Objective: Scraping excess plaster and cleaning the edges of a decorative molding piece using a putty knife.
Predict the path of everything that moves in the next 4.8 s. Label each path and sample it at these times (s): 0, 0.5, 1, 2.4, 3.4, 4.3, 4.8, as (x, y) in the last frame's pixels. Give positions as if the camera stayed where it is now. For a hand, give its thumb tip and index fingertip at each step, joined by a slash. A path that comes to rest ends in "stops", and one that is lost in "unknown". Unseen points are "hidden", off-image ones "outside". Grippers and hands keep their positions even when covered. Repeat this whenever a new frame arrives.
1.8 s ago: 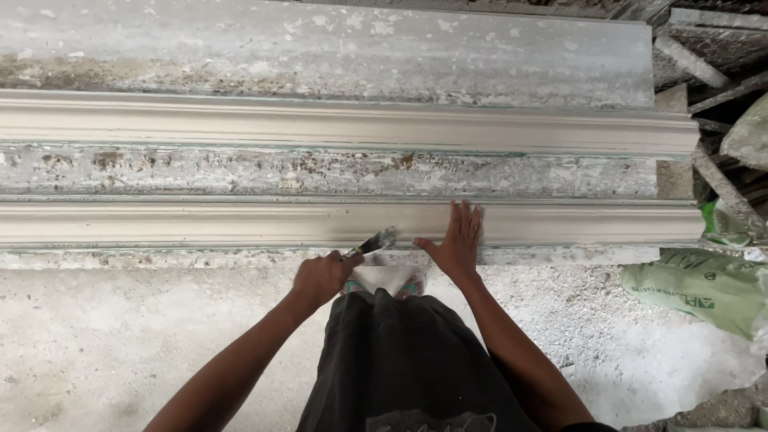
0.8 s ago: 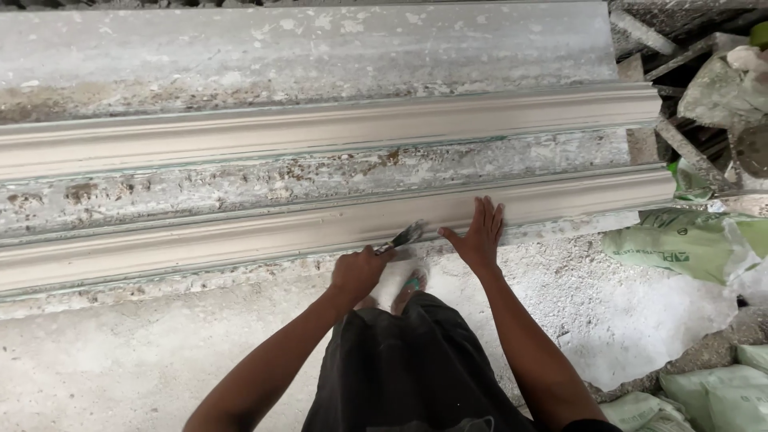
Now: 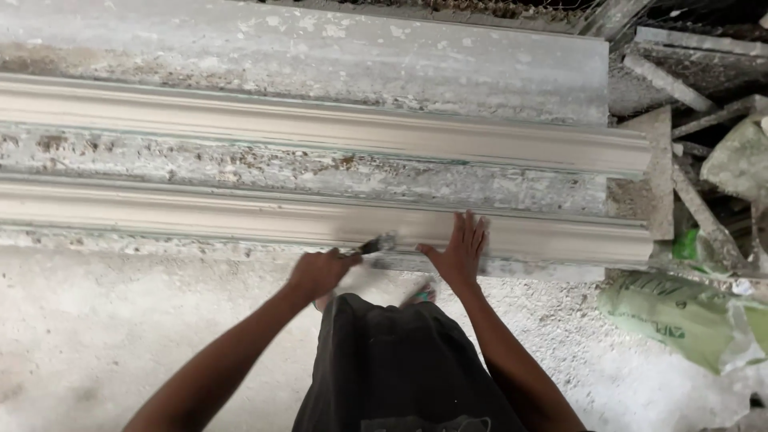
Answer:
putty knife with purple patterned handle: (361, 250) (379, 255) (372, 255) (409, 256) (441, 255) (459, 264) (451, 264)
left hand: (345, 265)/(359, 260) (367, 270)/(376, 266) (358, 271)/(373, 265) (394, 269)/(408, 267) (431, 268)/(439, 267) (446, 275)/(456, 273) (440, 279)/(448, 274)
right hand: (416, 248)/(456, 211) (421, 251)/(456, 213) (420, 250)/(456, 213) (478, 245)/(476, 227) (507, 249)/(510, 252) (498, 257)/(523, 229) (519, 265)/(546, 232)

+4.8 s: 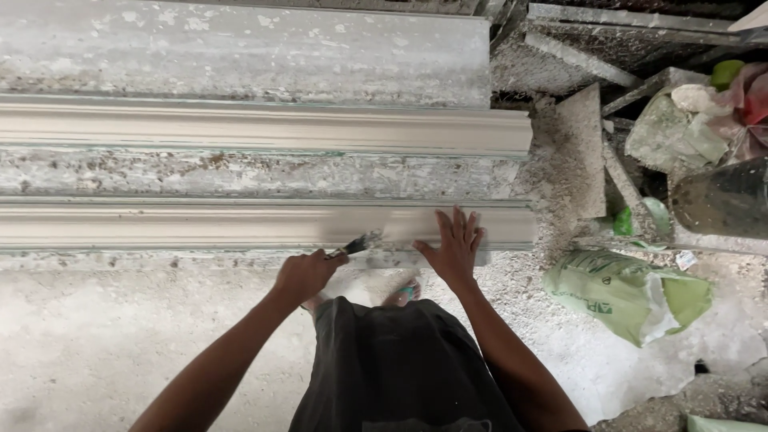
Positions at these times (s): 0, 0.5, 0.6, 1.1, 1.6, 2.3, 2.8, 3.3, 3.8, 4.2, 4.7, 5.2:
putty knife with purple patterned handle: (344, 250) (365, 251) (382, 250) (378, 253) (365, 250) (363, 251) (376, 249) (374, 249) (395, 250) (396, 251) (405, 248) (413, 252)
left hand: (332, 265)/(343, 260) (352, 266)/(366, 260) (370, 264)/(384, 261) (363, 263)/(376, 262) (353, 262)/(363, 260) (354, 264)/(361, 262) (365, 261)/(373, 259) (361, 261)/(371, 259) (381, 261)/(392, 259) (381, 264)/(395, 261) (389, 259)/(403, 258) (398, 267)/(413, 262)
right hand: (412, 245)/(437, 211) (416, 242)/(433, 211) (415, 243)/(431, 211) (426, 246)/(436, 215) (429, 246)/(441, 217) (430, 244)/(441, 216) (432, 245)/(443, 216) (436, 244)/(448, 215) (436, 245)/(447, 216) (438, 245)/(446, 216) (449, 243)/(465, 214) (448, 247)/(464, 216)

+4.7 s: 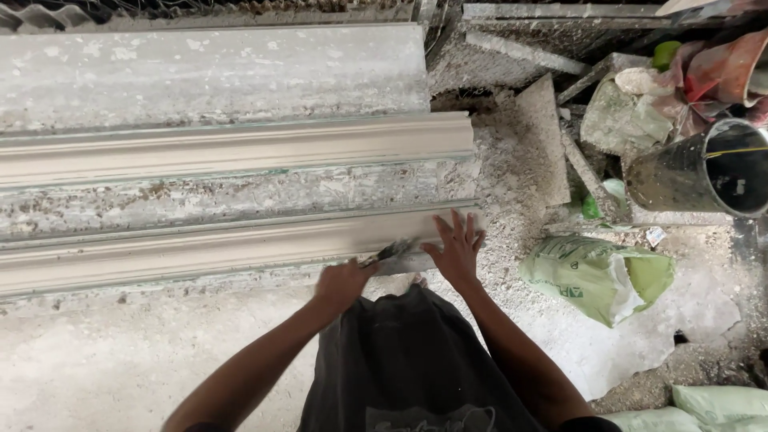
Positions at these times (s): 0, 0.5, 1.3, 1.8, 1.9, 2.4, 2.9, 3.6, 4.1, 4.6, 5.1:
putty knife with purple patterned handle: (378, 257) (387, 260) (382, 261) (401, 259) (410, 257) (426, 258) (438, 261) (446, 255) (440, 192) (388, 193) (383, 219)
left hand: (363, 270)/(377, 267) (373, 277)/(388, 270) (373, 282)/(379, 270) (390, 278)/(404, 271) (398, 277)/(412, 270) (412, 274)/(426, 267) (429, 275)/(436, 272) (433, 271)/(443, 267) (431, 196)/(442, 191) (383, 196)/(381, 200) (383, 225)/(374, 233)
right hand: (422, 246)/(434, 216) (421, 251)/(433, 218) (428, 250)/(445, 222) (448, 250)/(466, 221) (449, 249)/(468, 220) (472, 248)/(490, 222) (483, 248)/(485, 242) (499, 244)/(494, 246) (505, 256)/(500, 250) (520, 255)/(515, 250) (517, 235)/(509, 233)

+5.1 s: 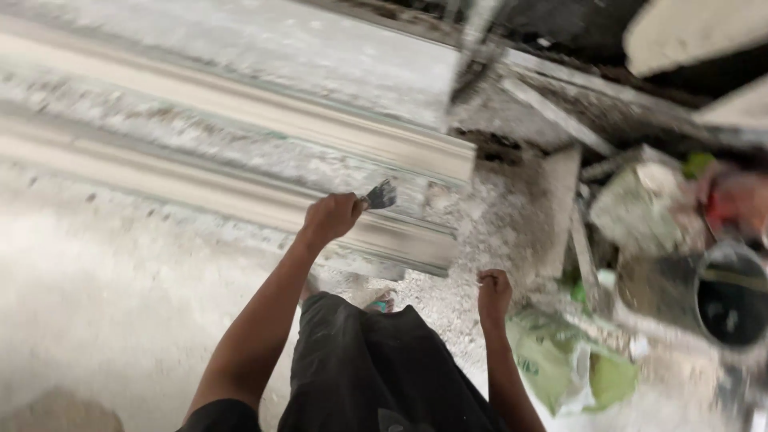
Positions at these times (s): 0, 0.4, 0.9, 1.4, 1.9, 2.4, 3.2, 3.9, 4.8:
putty knife with purple patterned handle: (364, 202) (286, 330) (137, 398) outside outside outside outside outside outside
left hand: (361, 206)/(351, 211) (295, 337)/(282, 332) (145, 411)/(138, 397) outside outside outside outside outside outside
right hand: (489, 277)/(481, 272) (388, 263)/(389, 259) (195, 387)/(208, 382) (30, 402)/(50, 403) outside outside outside outside outside

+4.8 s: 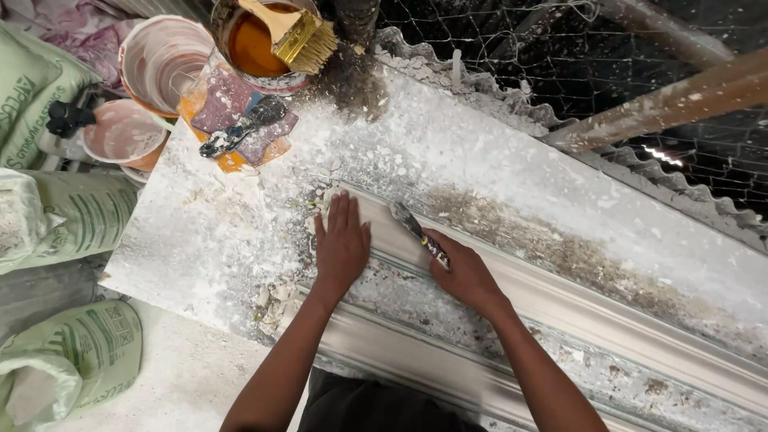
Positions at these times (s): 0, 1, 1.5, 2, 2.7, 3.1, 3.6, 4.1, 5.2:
putty knife with purple patterned handle: (422, 236) (390, 209) (392, 208) (391, 209) (378, 204) (377, 208) (367, 208) (407, 224) (237, 326)
left hand: (366, 224)/(354, 200) (358, 205)/(363, 196) (360, 205)/(364, 198) (356, 206)/(363, 198) (344, 200)/(349, 192) (342, 206)/(348, 198) (333, 208)/(338, 199) (357, 245)/(346, 230) (228, 325)/(194, 310)
right hand: (431, 264)/(425, 230) (407, 220)/(393, 205) (408, 217)/(395, 205) (406, 217)/(393, 204) (394, 214)/(383, 198) (392, 216)/(379, 203) (384, 216)/(372, 204) (408, 241)/(414, 239) (437, 366)/(427, 365)

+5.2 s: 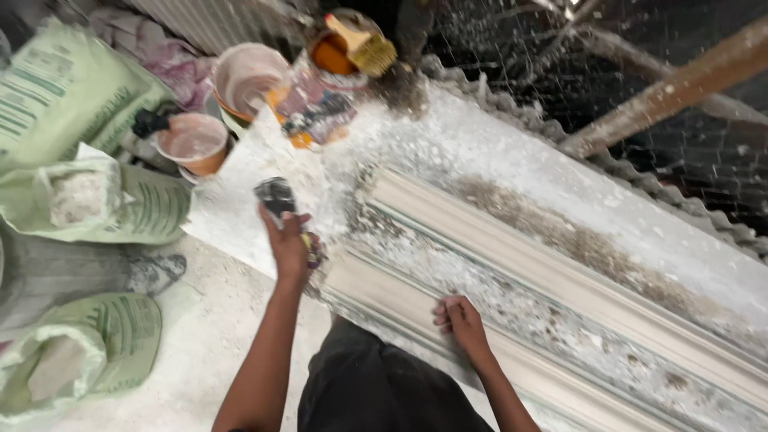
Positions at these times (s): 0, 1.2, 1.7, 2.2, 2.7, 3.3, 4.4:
putty knife with purple patterned handle: (292, 223) (336, 148) (361, 141) (367, 143) (365, 141) (368, 147) (373, 144)
left hand: (287, 215)/(260, 204) (334, 156)/(340, 148) (365, 149)/(380, 152) (368, 149)/(381, 153) (361, 146)/(375, 149) (366, 153)/(378, 155) (371, 148)/(386, 155)
right hand: (452, 302)/(441, 304) (453, 266)/(460, 261) (474, 266)/(502, 255) (471, 265)/(504, 254) stops

